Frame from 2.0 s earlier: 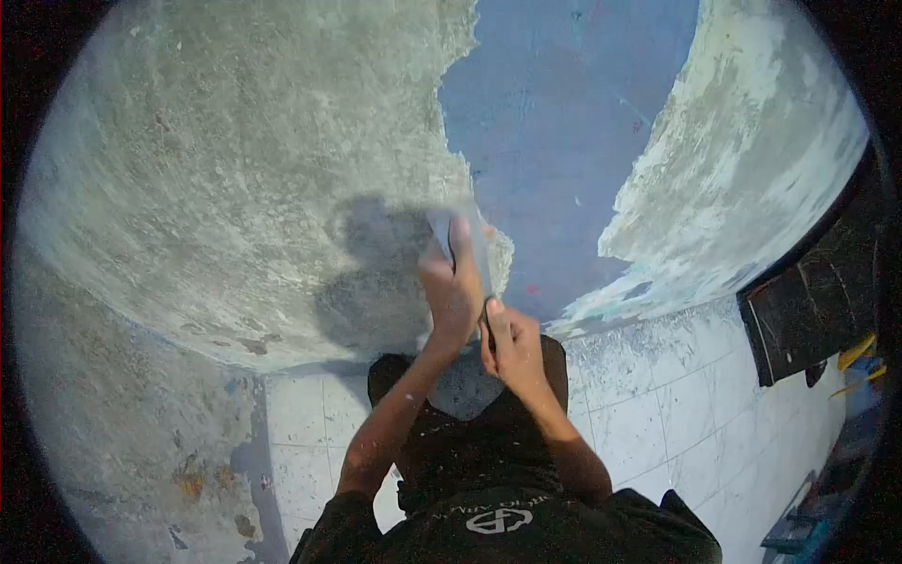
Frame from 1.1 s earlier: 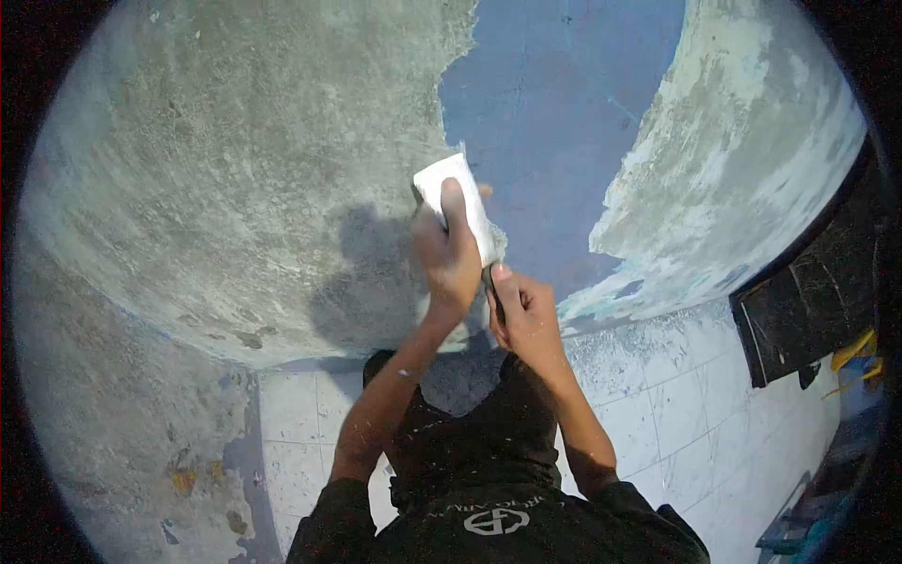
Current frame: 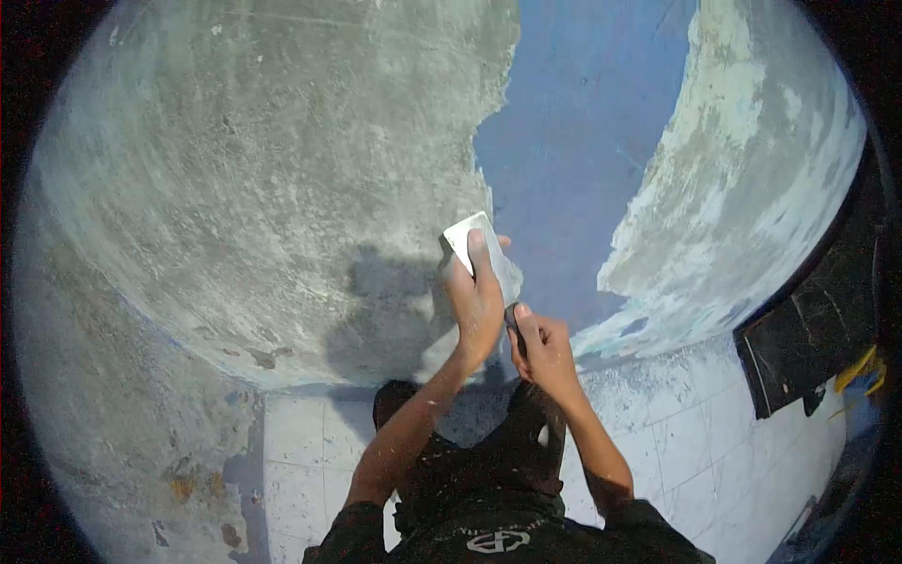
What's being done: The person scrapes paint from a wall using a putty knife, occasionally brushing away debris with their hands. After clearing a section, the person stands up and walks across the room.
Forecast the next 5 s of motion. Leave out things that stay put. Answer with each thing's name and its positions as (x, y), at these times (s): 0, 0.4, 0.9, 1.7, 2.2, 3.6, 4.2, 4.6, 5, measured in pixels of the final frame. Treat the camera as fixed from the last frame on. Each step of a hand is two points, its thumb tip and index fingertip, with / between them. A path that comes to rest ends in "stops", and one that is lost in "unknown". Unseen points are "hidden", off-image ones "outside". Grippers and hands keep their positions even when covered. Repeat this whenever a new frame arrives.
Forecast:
metal putty knife with black handle: (498, 281) (499, 250) (486, 277) (491, 257) (484, 297) (487, 275) (484, 291) (492, 270) (494, 271)
left hand: (472, 222)/(502, 232) (476, 193)/(503, 211) (473, 227)/(496, 244) (484, 192)/(506, 218) (483, 239)/(503, 252) (486, 215)/(505, 235) (480, 240)/(498, 254) (492, 207)/(510, 231) (494, 208)/(509, 235)
right hand: (522, 300)/(514, 344) (516, 287)/(505, 332) (505, 308)/(491, 350) (513, 288)/(493, 336) (497, 320)/(466, 334) (495, 306)/(477, 341) (501, 314)/(481, 351) (511, 297)/(489, 340) (513, 296)/(477, 332)

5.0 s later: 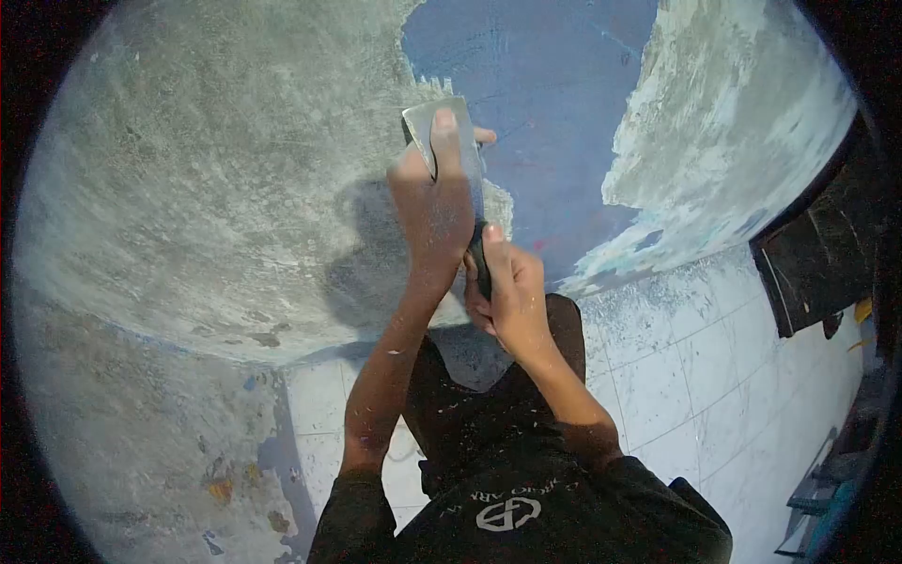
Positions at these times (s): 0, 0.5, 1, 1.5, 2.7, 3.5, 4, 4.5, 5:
metal putty knife with black handle: (467, 200) (469, 245) (473, 251) (475, 243) (472, 235) (468, 197) (470, 237) (466, 250) (469, 240)
left hand: (448, 122)/(481, 152) (450, 184)/(483, 199) (453, 192)/(476, 207) (452, 182)/(477, 191) (453, 175)/(481, 181) (453, 129)/(480, 160) (454, 165)/(481, 188) (447, 179)/(479, 198) (453, 174)/(481, 197)
right hand: (497, 227)/(461, 278) (485, 268)/(476, 310) (492, 272)/(484, 316) (490, 267)/(484, 311) (493, 259)/(477, 302) (494, 225)/(471, 277) (496, 258)/(485, 311) (490, 269)/(478, 317) (491, 267)/(481, 314)

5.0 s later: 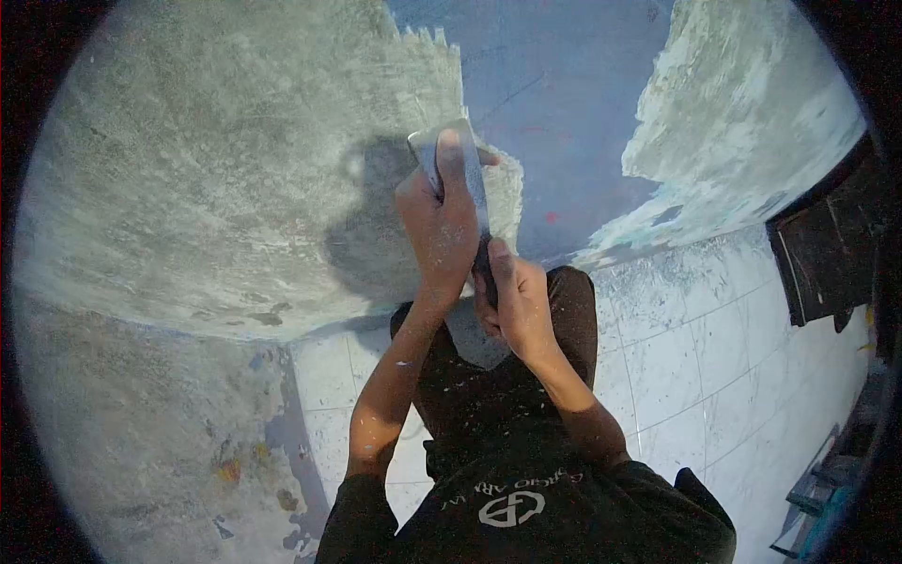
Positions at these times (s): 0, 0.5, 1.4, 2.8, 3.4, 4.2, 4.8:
metal putty knife with black handle: (472, 216) (467, 212) (470, 206) (476, 205) (473, 202) (500, 158) (503, 133)
left hand: (451, 140)/(486, 166) (449, 139)/(485, 166) (448, 127)/(490, 165) (447, 133)/(489, 155) (442, 132)/(490, 160) (444, 96)/(513, 116) (424, 68)/(514, 87)
right hand: (498, 246)/(486, 298) (488, 237)/(475, 294) (495, 228)/(479, 289) (492, 238)/(486, 281) (502, 228)/(493, 291) (546, 194)/(547, 267) (553, 160)/(561, 238)

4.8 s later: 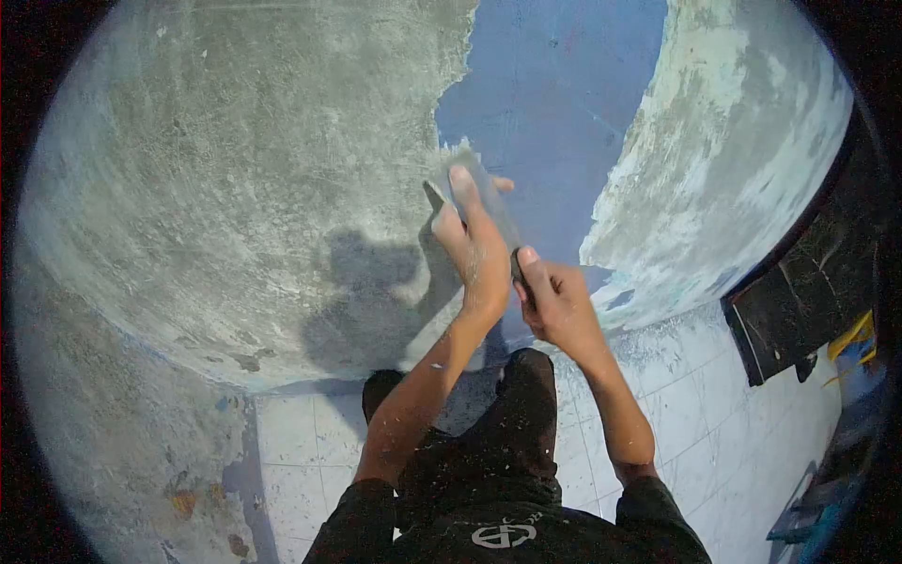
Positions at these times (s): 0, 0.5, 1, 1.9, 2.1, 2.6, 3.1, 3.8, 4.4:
metal putty knife with black handle: (496, 228) (476, 222) (482, 247) (482, 217) (466, 198) (467, 235) (455, 158) (458, 212) (458, 170)
left hand: (452, 175)/(506, 195) (428, 160)/(480, 182) (440, 187)/(489, 207) (438, 157)/(486, 176) (426, 136)/(467, 150) (430, 160)/(477, 184) (422, 84)/(475, 115) (429, 130)/(480, 160) (433, 93)/(478, 127)
right hand: (528, 249)/(529, 305) (504, 244)/(507, 299) (511, 266)/(513, 321) (517, 238)/(519, 297) (499, 222)/(500, 281) (496, 259)/(487, 316) (491, 192)/(470, 266) (488, 240)/(469, 301) (493, 198)/(467, 272)

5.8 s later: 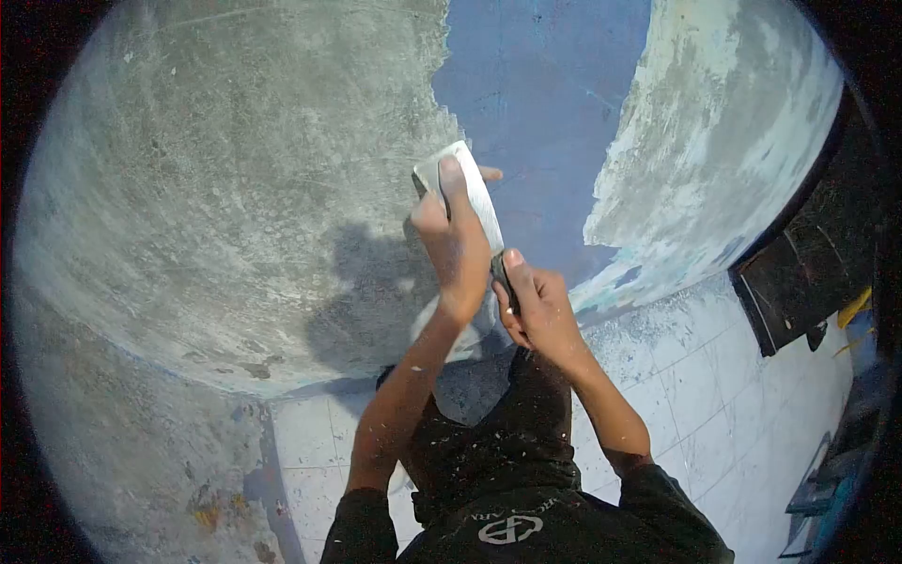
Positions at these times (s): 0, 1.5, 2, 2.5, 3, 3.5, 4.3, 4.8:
metal putty knife with black handle: (482, 228) (475, 195) (478, 199) (468, 198) (472, 182) (478, 203) (452, 162) (455, 178)
left hand: (449, 166)/(494, 188) (435, 127)/(483, 149) (436, 119)/(484, 138) (423, 120)/(477, 142) (425, 106)/(487, 133) (443, 128)/(489, 146) (405, 71)/(467, 100) (415, 87)/(468, 111)
right hand: (513, 252)/(505, 308) (511, 214)/(505, 286) (509, 214)/(500, 280) (508, 218)/(499, 287) (512, 202)/(501, 274) (511, 223)/(499, 285) (493, 184)/(473, 259) (494, 196)/(470, 265)

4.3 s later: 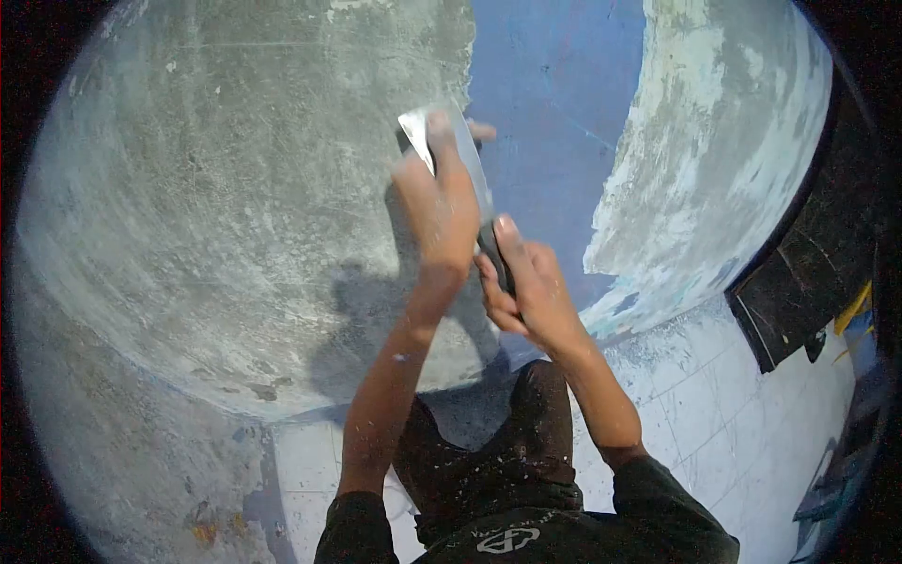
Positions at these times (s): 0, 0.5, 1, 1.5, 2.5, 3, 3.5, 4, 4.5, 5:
metal putty knife with black handle: (472, 197) (474, 211) (483, 228) (480, 195) (491, 180) (485, 135) (495, 150) (584, 198) (597, 397) (497, 383)
left hand: (435, 115)/(484, 142) (441, 130)/(484, 151) (456, 150)/(501, 175) (450, 118)/(493, 148) (457, 88)/(497, 117) (449, 40)/(495, 74) (462, 62)/(504, 96) (560, 33)/(534, 11) (577, 350)/(576, 337) (355, 487)/(346, 476)
right hand: (508, 217)/(489, 283) (508, 228)/(486, 289) (514, 244)/(493, 305) (515, 219)/(494, 286) (531, 188)/(508, 259) (531, 153)/(503, 225) (542, 177)/(513, 250) (603, 239)/(565, 278) (588, 412)/(581, 432) (503, 409)/(513, 387)

